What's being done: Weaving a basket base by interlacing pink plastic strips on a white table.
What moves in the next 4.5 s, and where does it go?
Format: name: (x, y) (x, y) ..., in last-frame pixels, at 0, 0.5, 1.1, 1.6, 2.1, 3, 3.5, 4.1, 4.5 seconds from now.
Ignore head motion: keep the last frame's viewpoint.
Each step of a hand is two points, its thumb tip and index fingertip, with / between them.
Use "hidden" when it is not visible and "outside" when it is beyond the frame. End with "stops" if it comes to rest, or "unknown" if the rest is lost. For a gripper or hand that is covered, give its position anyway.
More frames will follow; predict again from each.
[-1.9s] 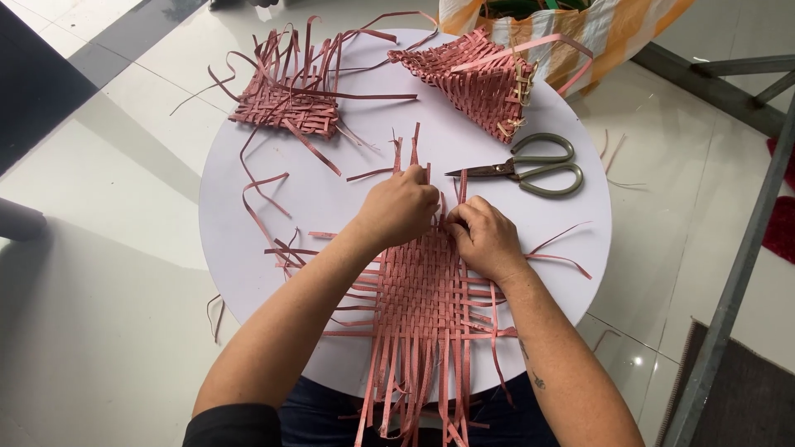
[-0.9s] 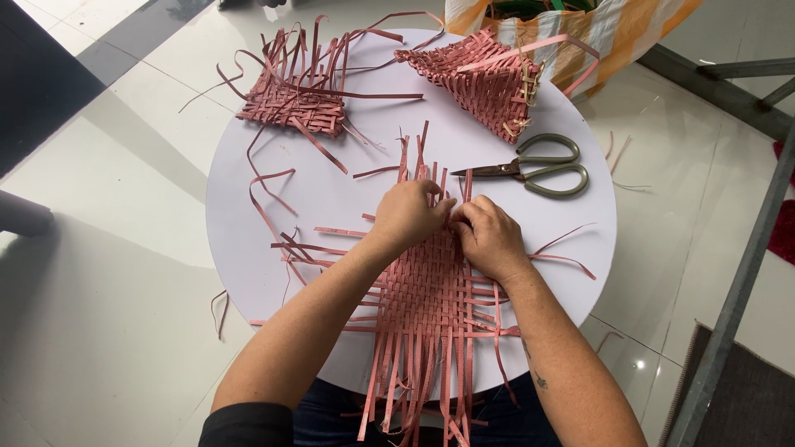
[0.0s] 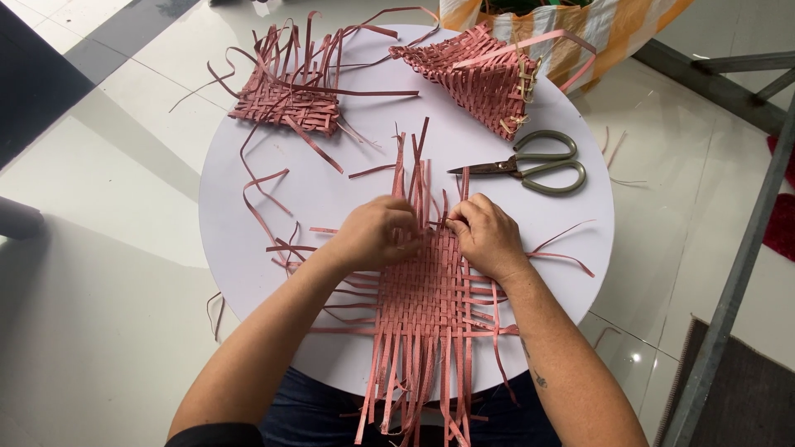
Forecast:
left hand: (422, 244)/(412, 236) (425, 221)/(425, 211) (424, 215)/(423, 206) (421, 211)/(417, 203) (428, 205)/(424, 201) (433, 212)/(431, 207) (420, 216)/(418, 206) (410, 219)/(430, 196) (418, 228)/(420, 223)

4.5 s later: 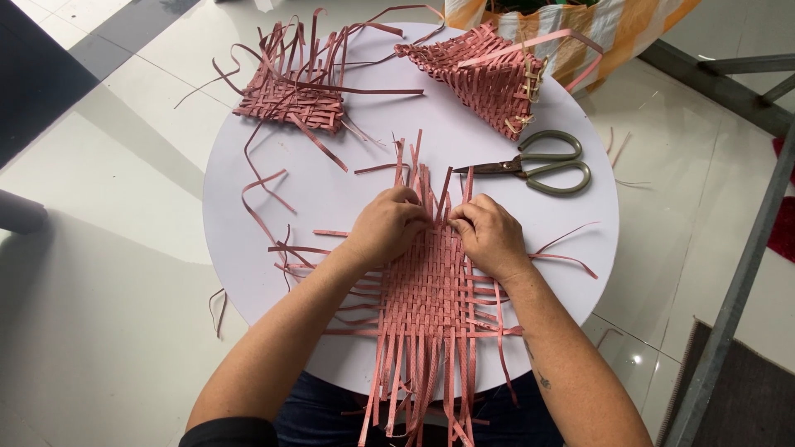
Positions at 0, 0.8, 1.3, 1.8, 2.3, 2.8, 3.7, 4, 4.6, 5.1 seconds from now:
long pink plastic weaving strip: (499, 309) (493, 310) (493, 311) (499, 306) (506, 303) (521, 297) (542, 287) (525, 287) (533, 277) (542, 243)
left hand: (424, 225)/(425, 219) (418, 229)/(425, 215) (423, 229)/(423, 224) (423, 243)/(413, 229) (425, 248)/(414, 228) (412, 229)/(413, 223) (437, 249)/(412, 220) (441, 250)/(414, 219) (410, 230)/(412, 223) (410, 223)/(416, 220)
right hand: (451, 221)/(452, 220) (449, 222)/(445, 219) (450, 224)/(446, 221) (477, 224)/(475, 221) (466, 225)/(460, 222) (478, 229)/(472, 224) (479, 238)/(477, 219) (667, 230)/(666, 175) (431, 223)/(422, 207) (429, 219)/(420, 215)

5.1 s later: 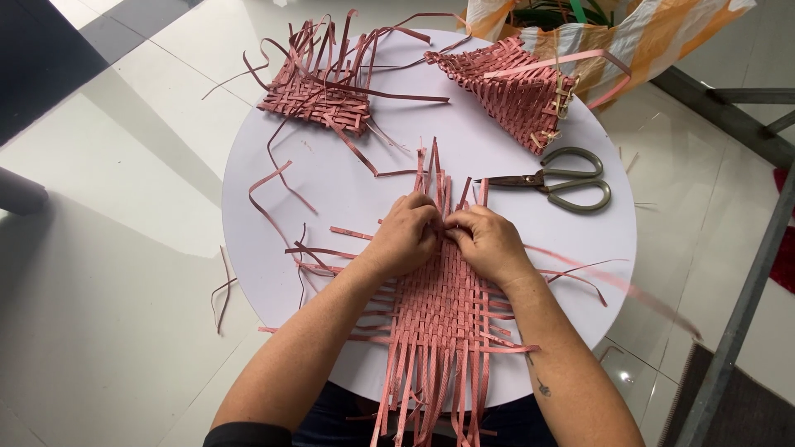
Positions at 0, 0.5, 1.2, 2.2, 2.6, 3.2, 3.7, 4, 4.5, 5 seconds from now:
long pink plastic weaving strip: (565, 261) (565, 248) (566, 249) (573, 249) (568, 251) (567, 249) stops
left hand: (430, 232)/(436, 229) (435, 215)/(436, 201) (437, 193)/(433, 186) (444, 191)/(441, 171) (441, 205)/(433, 171) (441, 199)/(439, 181) (442, 191)/(444, 186) (442, 221)/(446, 206) (428, 208)/(436, 206) (424, 228)/(434, 220)

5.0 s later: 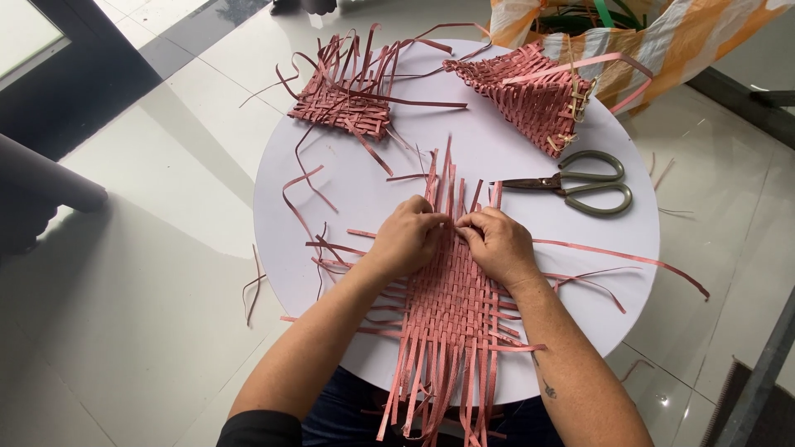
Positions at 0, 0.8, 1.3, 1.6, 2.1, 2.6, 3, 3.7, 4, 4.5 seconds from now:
long pink plastic weaving strip: (583, 248) (582, 255) (603, 289) (603, 289) (605, 294) (601, 302) (603, 308) (597, 311) (599, 309) (571, 273)
left hand: (436, 228)/(446, 221) (441, 232)/(436, 229) (441, 234)/(435, 232) (440, 237)/(435, 231) (445, 245)/(436, 228) (447, 249)/(437, 229) (445, 240)/(437, 230) (440, 234)/(431, 232) (435, 235)/(429, 236) (433, 234)/(431, 234)
right hand: (461, 229)/(459, 228) (464, 228)/(453, 224) (515, 244)/(510, 239) (512, 250)/(508, 242) (509, 238)/(504, 237) (508, 235)/(503, 238) (503, 243)/(500, 240) (497, 239)/(491, 238) (499, 246)/(492, 244) (460, 235)/(455, 233)

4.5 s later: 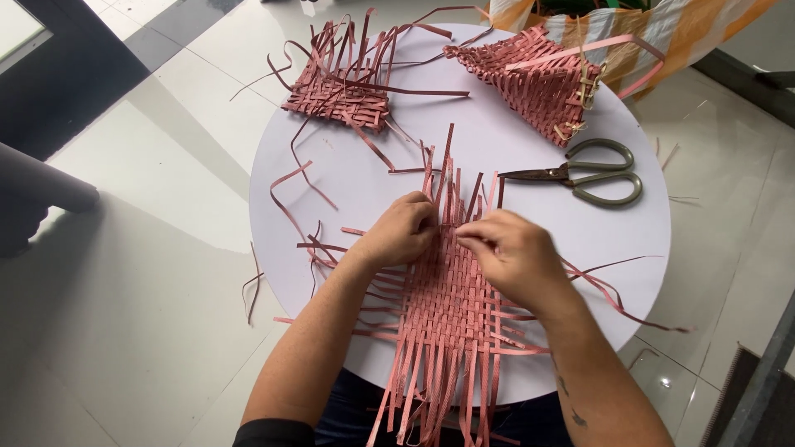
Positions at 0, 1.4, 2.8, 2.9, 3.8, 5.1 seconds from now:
long pink plastic weaving strip: (576, 272) (563, 245) stops
left hand: (432, 233)/(430, 232) (427, 207)/(420, 214) (441, 192)/(433, 188) (442, 187)/(434, 184) (421, 232)/(426, 226) (435, 199)/(431, 198)
right hand: (460, 235)/(455, 232) (446, 227)/(441, 226) stops

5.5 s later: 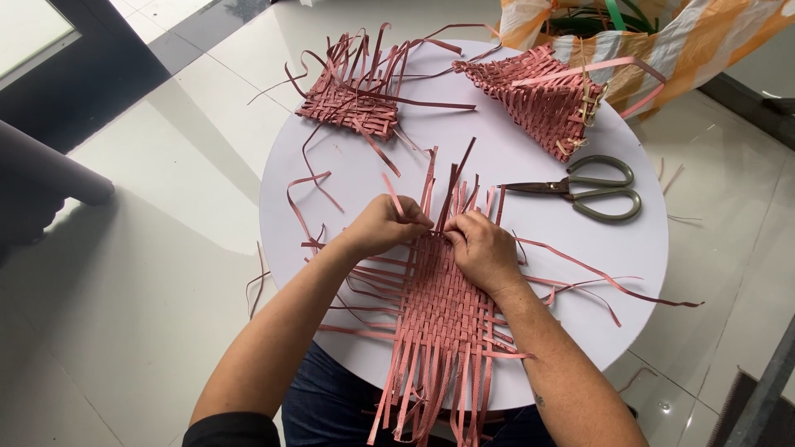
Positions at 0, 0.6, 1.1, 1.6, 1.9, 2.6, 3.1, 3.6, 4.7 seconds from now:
long pink plastic weaving strip: (565, 255) (564, 255) (565, 257) (587, 239) (582, 240) (584, 242) (554, 265) (557, 254) (557, 245)
right hand: (447, 232)/(446, 234) (444, 233)/(444, 232) (447, 232)/(443, 232) (510, 239)/(512, 236) (508, 241)/(509, 241) (504, 247)/(506, 241) (540, 320)/(552, 285) (438, 261)/(477, 228) (441, 249)/(470, 235)

